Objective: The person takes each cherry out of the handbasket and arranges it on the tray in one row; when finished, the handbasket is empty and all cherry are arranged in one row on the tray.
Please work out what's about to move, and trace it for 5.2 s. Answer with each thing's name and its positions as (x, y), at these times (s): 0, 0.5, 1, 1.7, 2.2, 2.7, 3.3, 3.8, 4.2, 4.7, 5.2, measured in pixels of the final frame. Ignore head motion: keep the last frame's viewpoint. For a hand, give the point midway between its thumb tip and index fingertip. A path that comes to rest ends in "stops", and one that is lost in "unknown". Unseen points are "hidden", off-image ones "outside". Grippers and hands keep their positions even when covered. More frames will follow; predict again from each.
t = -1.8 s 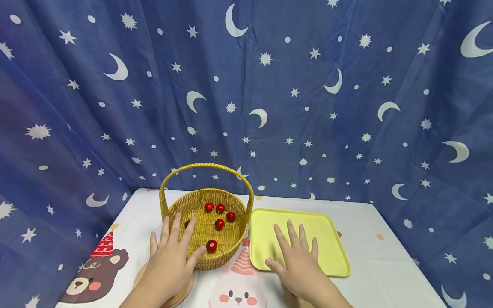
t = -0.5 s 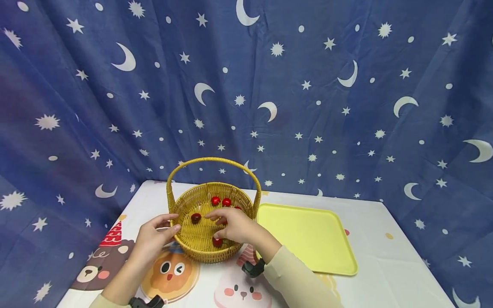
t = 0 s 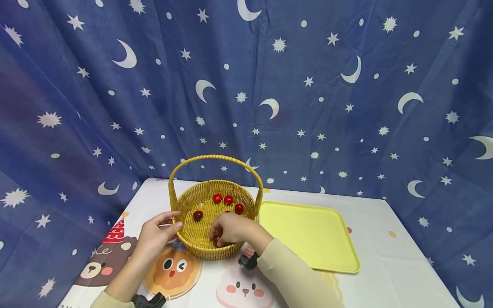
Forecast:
red cherry: (216, 241) (213, 224) (237, 227) (268, 226) stops
red cherry: (227, 216) (227, 216) (227, 216) (227, 216) (227, 216) (227, 216) (227, 216) (227, 216) (227, 216) (220, 222) (216, 218)
right hand: (215, 243) (209, 225) (233, 228) (266, 227) (263, 225) (266, 218) (238, 223) (215, 214) (218, 218) (216, 227) (212, 220)

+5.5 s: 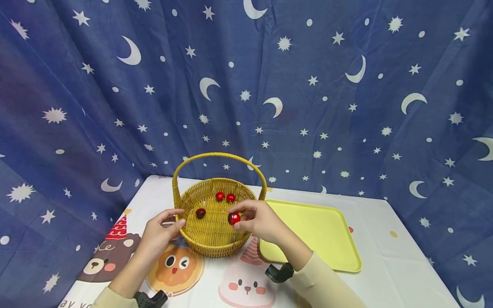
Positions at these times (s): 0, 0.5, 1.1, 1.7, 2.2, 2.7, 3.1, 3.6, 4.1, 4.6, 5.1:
red cherry: (234, 219) (275, 220) (281, 224) stops
dark red cherry: (200, 213) (200, 213) (200, 213) (200, 213) (200, 213) (200, 213) (200, 213) (200, 212) (197, 206) (205, 206) (255, 217)
right hand: (231, 220) (272, 221) (279, 225) (278, 225) (268, 220) (218, 210) (198, 198) (197, 210) (194, 212) (202, 209) (251, 221)

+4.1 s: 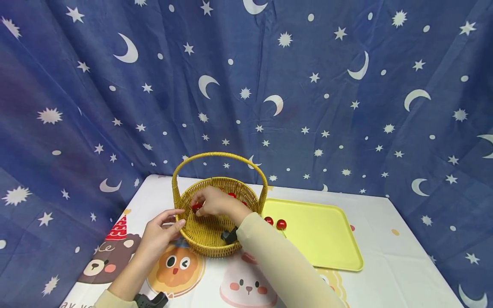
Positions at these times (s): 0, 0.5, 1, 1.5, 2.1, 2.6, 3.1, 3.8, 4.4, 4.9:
dark red cherry: (197, 206) (205, 206) (256, 217) (292, 218) (295, 226) stops
red cherry: (220, 195) (220, 195) (220, 195) (220, 195) (220, 195) (220, 195) (220, 195) (220, 195) (219, 195) (210, 194)
right hand: (195, 212) (202, 210) (252, 221) (289, 222) (292, 229) (292, 224) (252, 226) (212, 195) (217, 199) (206, 196)

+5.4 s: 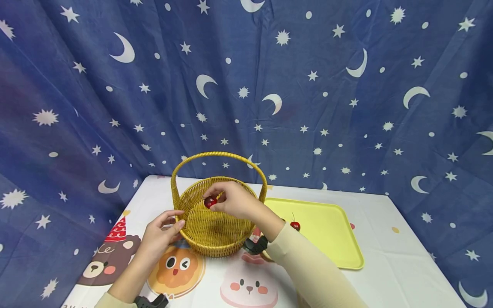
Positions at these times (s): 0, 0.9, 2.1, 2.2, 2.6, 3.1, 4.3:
red cherry: (210, 202) (299, 217) (307, 227) stops
right hand: (207, 204) (295, 218) (305, 227) (305, 227) (306, 228) (308, 217) (214, 189)

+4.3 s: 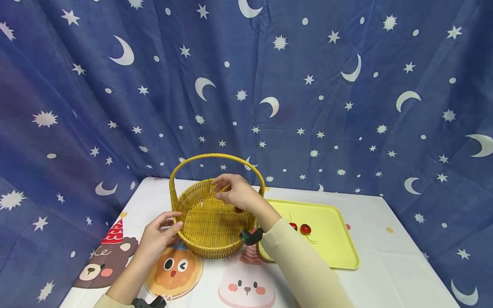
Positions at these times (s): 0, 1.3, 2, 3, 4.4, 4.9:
red cherry: hidden (207, 200) (256, 221) (318, 230) hidden (319, 231)
right hand: (212, 191) (204, 204) (252, 225) (315, 230) (288, 226) (232, 217)

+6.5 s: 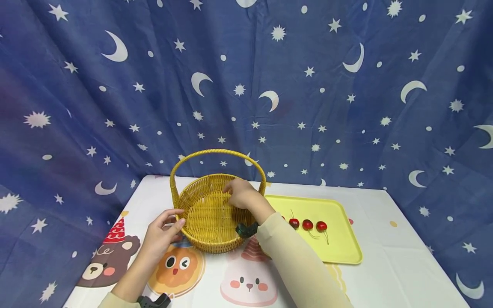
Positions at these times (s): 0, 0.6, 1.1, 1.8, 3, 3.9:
red cherry: hidden (229, 207) (219, 204) (243, 216) (335, 226) (334, 229)
right hand: (227, 196) (226, 210) (217, 210) (241, 220) (333, 227) (332, 228)

